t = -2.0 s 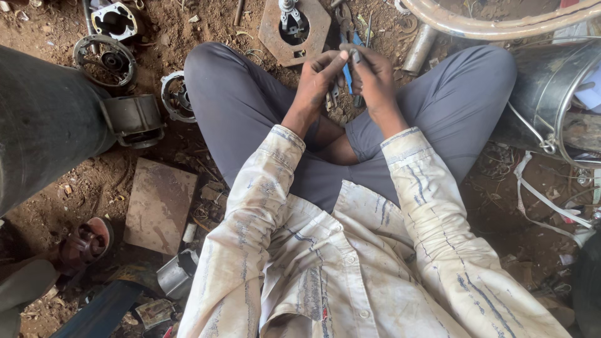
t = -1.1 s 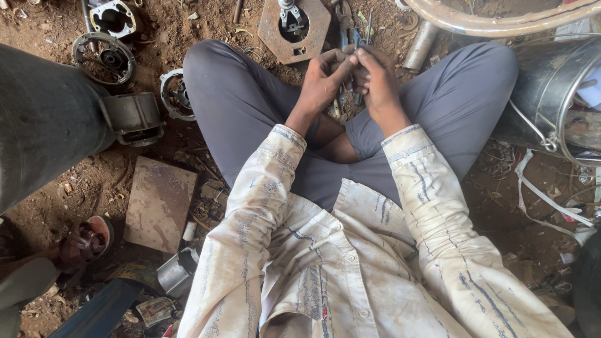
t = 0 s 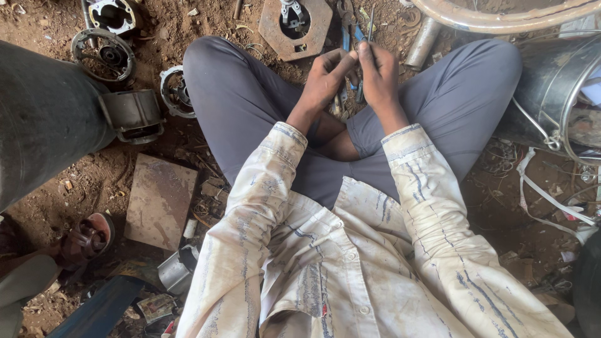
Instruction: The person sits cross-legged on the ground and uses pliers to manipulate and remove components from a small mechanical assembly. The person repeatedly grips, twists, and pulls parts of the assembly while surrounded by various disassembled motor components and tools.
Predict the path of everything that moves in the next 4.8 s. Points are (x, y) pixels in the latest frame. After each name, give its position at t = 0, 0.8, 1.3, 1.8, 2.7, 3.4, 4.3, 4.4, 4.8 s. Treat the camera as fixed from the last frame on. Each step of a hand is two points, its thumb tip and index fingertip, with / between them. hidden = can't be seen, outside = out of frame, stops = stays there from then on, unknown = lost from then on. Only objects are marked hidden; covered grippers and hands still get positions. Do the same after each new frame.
short metal shaft: (339, 96) (347, 99) (352, 98) (351, 98) (326, 106) (335, 98) (335, 98) (337, 96) (339, 101)
left hand: (355, 54)/(356, 68) (360, 70)/(364, 71) (361, 68)/(358, 66) (358, 60)/(351, 55) (323, 65)/(325, 54) (332, 53)/(334, 62) (332, 54)/(332, 63) (333, 52)/(332, 60) (336, 55)/(336, 65)
right hand: (364, 45)/(356, 65) (378, 43)/(376, 62) (371, 47)/(370, 72) (372, 44)/(369, 69) (397, 36)/(392, 58) (390, 42)/(363, 49) (373, 51)/(362, 49) (377, 51)/(366, 51) (401, 35)/(364, 68)

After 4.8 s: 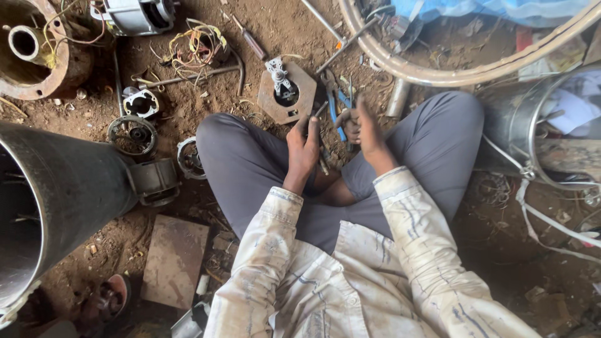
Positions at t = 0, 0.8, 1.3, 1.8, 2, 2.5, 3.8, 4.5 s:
short metal shaft: (321, 155) (322, 166) (322, 163) (320, 166) (320, 163) (322, 161) (321, 167) (321, 157)
left hand: (314, 119)/(316, 127) (324, 131)/(325, 133) (322, 127)/(320, 125) (322, 126)/(321, 130) (321, 125)/(319, 128) (325, 128)/(324, 128) (325, 132)/(324, 136) (320, 137)/(320, 135)
right hand: (365, 100)/(341, 126) (357, 100)/(357, 112) (347, 110)/(338, 117) (344, 116)/(336, 115) (357, 94)/(349, 113) (331, 122)/(327, 120) (374, 99)/(372, 110) (329, 136)/(327, 130)

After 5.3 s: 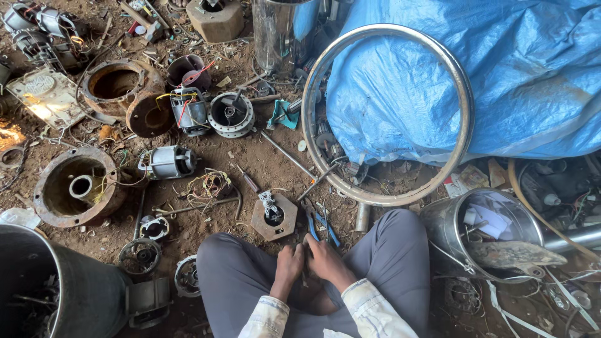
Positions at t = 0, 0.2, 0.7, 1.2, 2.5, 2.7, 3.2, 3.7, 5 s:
left hand: (300, 244)/(298, 248) (299, 244)/(297, 249) (299, 240)/(296, 241) (298, 238)/(298, 240) (303, 233)/(304, 236) (301, 233)/(306, 235) (302, 233)/(305, 240) (302, 234)/(307, 235) (312, 240)/(310, 246)
right hand: (309, 253)/(307, 237) (312, 252)/(309, 241) (308, 246)/(311, 244) (304, 240)/(306, 243) (307, 230)/(302, 232) (307, 233)/(301, 234) (308, 234)/(302, 232) (306, 230)/(301, 231) (317, 232)/(316, 236)

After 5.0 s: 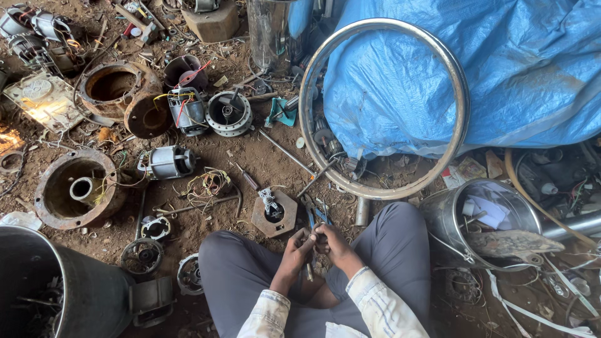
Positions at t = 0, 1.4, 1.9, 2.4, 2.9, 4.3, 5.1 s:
short metal shaft: (309, 263) (310, 260) (308, 255) (307, 256) (306, 256) (278, 254) (282, 250)
left hand: (315, 236)/(312, 242) (310, 236)/(314, 237) (304, 234)/(307, 233) (305, 228)/(305, 232) (306, 228)/(304, 231) (268, 225)/(273, 234) (278, 221)/(282, 226)
right hand: (319, 229)/(318, 233) (309, 231)/(308, 240) (305, 229)/(311, 234) (311, 230)/(311, 227) (307, 238)/(312, 237) (314, 233)/(320, 227) (323, 219)/(322, 214)

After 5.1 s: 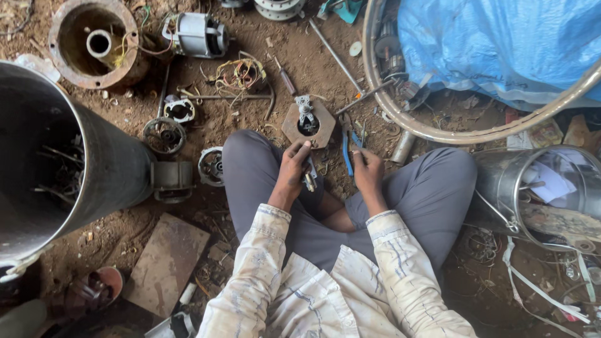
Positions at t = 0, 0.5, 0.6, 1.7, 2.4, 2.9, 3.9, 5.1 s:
left hand: (309, 143)/(312, 149) (319, 150)/(321, 160) (320, 150)/(323, 160) (307, 147)/(321, 159) (310, 146)/(318, 157) (314, 143)/(319, 147) (326, 149)/(326, 146) (331, 150)/(330, 135)
right hand: (356, 151)/(355, 144) (333, 156)/(326, 148) (330, 156)/(327, 148) outside (376, 140)/(358, 135) (349, 173)/(346, 172) (468, 152)/(453, 141) (339, 166)/(344, 152)

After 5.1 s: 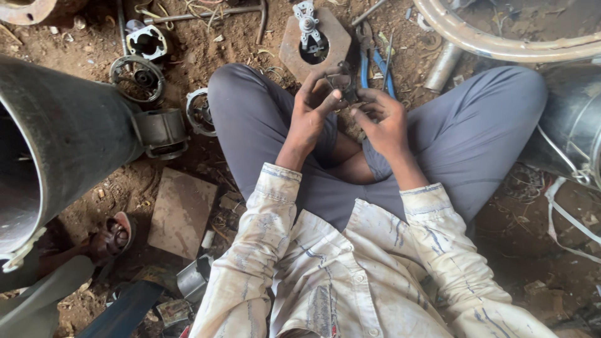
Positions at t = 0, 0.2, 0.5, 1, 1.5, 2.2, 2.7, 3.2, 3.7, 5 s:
blue-handled pliers: (371, 58) (371, 58) (371, 58) (371, 58) (371, 58) (371, 58) (371, 58) (371, 58) (371, 58) (342, 123)
small metal bracket plate with a hole: (340, 86) (332, 84) (351, 91) (345, 92) (345, 93) (350, 108) (330, 92) (310, 77) (309, 82) (307, 56)
thin screwdriver: (388, 64) (388, 64) (388, 64) (388, 64) (388, 64) (388, 64) (394, 67) (399, 69) (403, 71) hidden
left hand: (341, 93)/(339, 69) (339, 94)/(334, 65) (347, 100)/(342, 71) (344, 98)/(341, 88) (347, 101)/(347, 90) (350, 107)/(343, 105) (328, 84)/(317, 76) (305, 81)/(313, 67) (296, 75)/(319, 73) (277, 46)/(309, 45)
right hand: (353, 112)/(359, 91) (357, 108)/(362, 94) (359, 109)/(364, 100) (357, 106)/(363, 99) (361, 99)/(362, 95) (355, 107)/(360, 102) (384, 71)/(401, 57) (408, 74)/(421, 50) (360, 97)/(395, 59) (347, 165)/(332, 123)

